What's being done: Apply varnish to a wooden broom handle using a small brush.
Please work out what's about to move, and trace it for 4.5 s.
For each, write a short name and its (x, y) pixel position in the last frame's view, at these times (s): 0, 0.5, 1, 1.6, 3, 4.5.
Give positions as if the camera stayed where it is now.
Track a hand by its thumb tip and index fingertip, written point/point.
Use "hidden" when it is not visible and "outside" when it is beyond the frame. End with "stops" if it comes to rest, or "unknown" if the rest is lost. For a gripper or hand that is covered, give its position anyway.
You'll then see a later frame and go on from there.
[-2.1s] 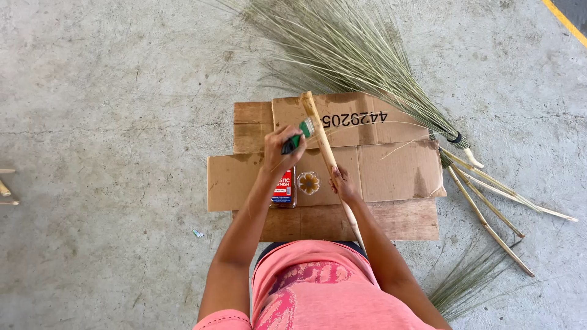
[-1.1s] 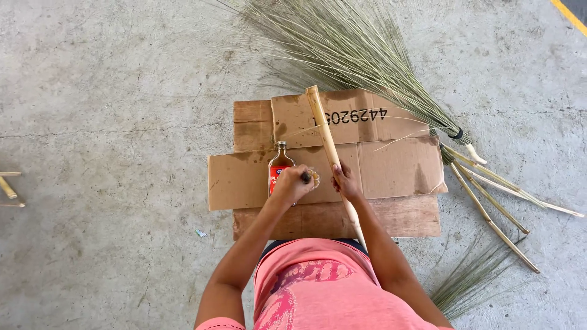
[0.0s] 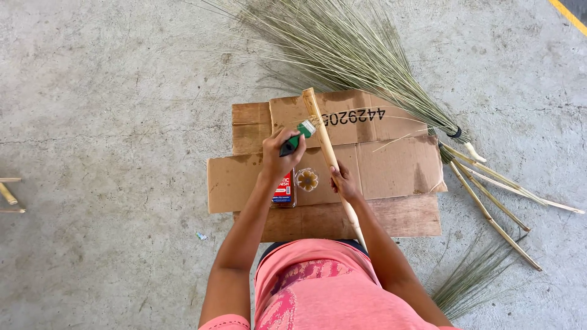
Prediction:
green-handled paintbrush: (299, 136) (301, 127) (314, 118) (300, 133) (305, 121) (305, 154)
left hand: (304, 137)/(299, 138) (309, 129)/(303, 128) (322, 122)/(317, 120) (305, 134)/(302, 134) (311, 124)/(306, 125) (307, 160)/(305, 160)
right hand: (332, 166)/(329, 158) (331, 166)/(328, 163) (330, 166)/(329, 160) (336, 163)/(330, 164) (337, 159)/(331, 166) (344, 159)/(333, 172)

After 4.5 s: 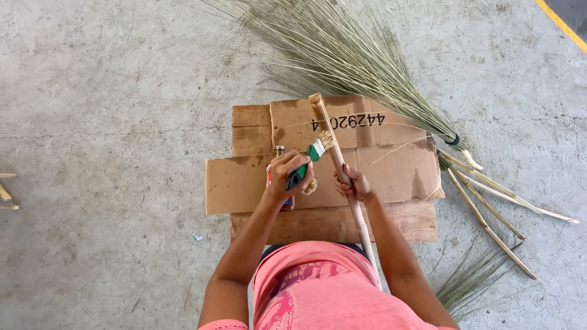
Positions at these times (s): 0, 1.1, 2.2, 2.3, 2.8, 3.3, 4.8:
green-handled paintbrush: (308, 159) (320, 156) (325, 149) (322, 147) (302, 182) (308, 187) (342, 137)
left hand: (311, 165)/(309, 164) (327, 158)/(322, 159) (334, 152)/(327, 153) (329, 150)/(324, 150) (306, 179)/(302, 183) (314, 188)/(308, 185) (352, 141)/(347, 137)
right hand: (347, 163)/(336, 176) (341, 159)/(331, 169) (332, 163)/(330, 165) (331, 165)/(329, 165) (332, 167)/(328, 171) (330, 166)/(337, 173) (325, 170)/(333, 170)

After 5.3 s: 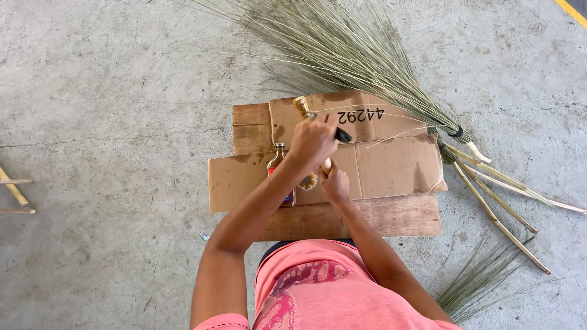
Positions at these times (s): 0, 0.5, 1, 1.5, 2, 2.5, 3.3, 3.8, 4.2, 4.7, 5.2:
wooden broom handle: (332, 176) (332, 177) (330, 177) (329, 178) (331, 177) (324, 158) (323, 166) (325, 167) (323, 164) (331, 159) (330, 160)
green-handled paintbrush: (327, 126) (298, 147) (291, 137) (297, 127) (296, 134) (257, 143) (280, 110) (286, 105) (286, 104) (263, 163) (294, 183)
left hand: (331, 130)/(329, 122) (304, 147)/(299, 148) (299, 138)/(293, 139) (304, 126)/(300, 127) (301, 136)/(296, 137) (260, 147)/(254, 142) (286, 109)/(281, 108) (289, 99)/(284, 100) (289, 101)/(285, 101) (259, 155)/(259, 156) (297, 186)/(292, 176)
right hand: (317, 167)/(329, 158) (317, 163)/(327, 163) (315, 163)/(325, 160) (315, 163)/(324, 161) (316, 159)/(322, 155) (306, 124)/(314, 120) (305, 137)/(307, 132) (309, 141)/(312, 127) (307, 142)/(310, 134) (320, 136)/(326, 129) (317, 139)/(324, 132)

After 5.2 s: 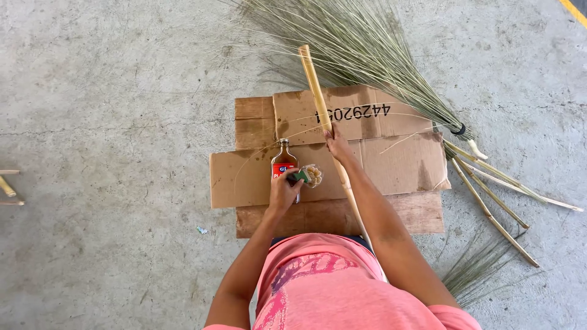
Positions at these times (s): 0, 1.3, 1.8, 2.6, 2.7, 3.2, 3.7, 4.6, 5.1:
wooden broom handle: (336, 152) (347, 150) (343, 156) (347, 158) (348, 157) (345, 156) (342, 157) (317, 156) (341, 154)
green-handled paintbrush: (299, 176) (302, 190) stops
grass broom with black binding: (389, 72) (389, 72) (407, 68) (396, 45) (382, 55) stops
small clear plastic cup: (311, 176) (311, 176) (311, 176) (311, 176) (311, 176) (311, 176) (311, 176) (311, 176) (318, 198)
left hand: (303, 181)/(298, 171) (356, 193)/(360, 186) (356, 194)/(358, 185) (360, 199)/(363, 189) (361, 200)/(364, 190) (360, 201)/(363, 192) (368, 200)/(372, 186) (274, 187)/(252, 188) (314, 207)/(310, 205)
right hand: (324, 130)/(330, 122) (402, 160)/(441, 156) (406, 94)/(427, 71) (404, 77)/(426, 52) (397, 99)/(403, 83) (363, 215)/(362, 209) (360, 190)/(363, 188) (329, 170)/(332, 171) (343, 161)/(344, 163)

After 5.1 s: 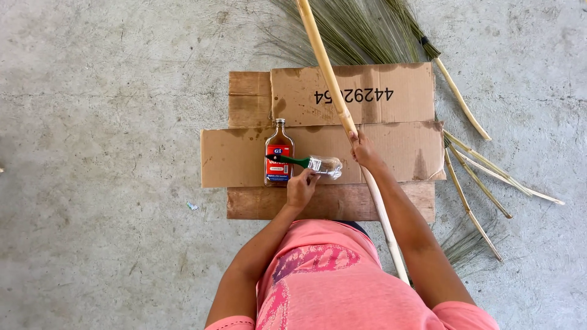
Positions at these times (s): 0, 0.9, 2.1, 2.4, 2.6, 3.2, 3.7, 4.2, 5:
wooden broom handle: (348, 124) (325, 122) (330, 121) (330, 123) (329, 124) (329, 124) (331, 123) (331, 125) (332, 116)
green-handled paintbrush: (302, 162) (314, 153) (327, 167) (320, 170) (308, 165) (294, 167) (289, 164) (295, 164) (244, 96)
small clear plastic cup: (326, 168) (312, 158) (318, 159) stops
left hand: (318, 176)/(314, 174) (317, 171)/(316, 173) (335, 178)/(330, 162) (324, 174)/(321, 161) (314, 164)/(309, 159) (291, 160)/(289, 161) (285, 157)/(285, 159) (288, 159)/(288, 159) (233, 95)/(239, 99)
right hand: (350, 131)/(349, 133) (330, 130)/(333, 138) (332, 136)/(333, 116) (332, 136)/(333, 117) (331, 136)/(334, 117) (331, 134)/(335, 117) (334, 132)/(338, 117) (334, 130)/(339, 119) (340, 131)/(345, 118)

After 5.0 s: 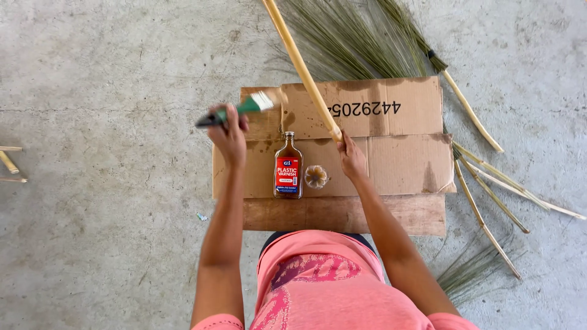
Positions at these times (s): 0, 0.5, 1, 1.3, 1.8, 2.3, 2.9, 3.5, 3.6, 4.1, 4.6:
wooden broom handle: (331, 127) (324, 121) (326, 120) (326, 119) (336, 120) stops
green-handled paintbrush: (245, 108) (264, 30) (277, 7) (296, 5) (269, 30) (278, 25) (247, 8) (278, 32) (280, 34) (272, 14) (265, 9)
left hand: (232, 105)/(239, 109) (261, 16)/(258, 28) (287, 0)/(277, 1) outside (270, 14)/(264, 22) (282, 18)/(277, 23) (259, 4)/(250, 10) (287, 24)/(279, 32) (293, 28)/(282, 36) (286, 14)/(278, 21) (277, 7)/(267, 13)
right hand: (339, 141)/(344, 129) (333, 142)/(339, 126) (334, 143)/(341, 127) (332, 144)/(340, 128) (336, 140)/(346, 130) (344, 133)/(344, 128) (338, 134)/(342, 134) (342, 130)/(339, 134) (343, 130)/(340, 133) (347, 128)/(342, 131) (339, 133)/(338, 133)

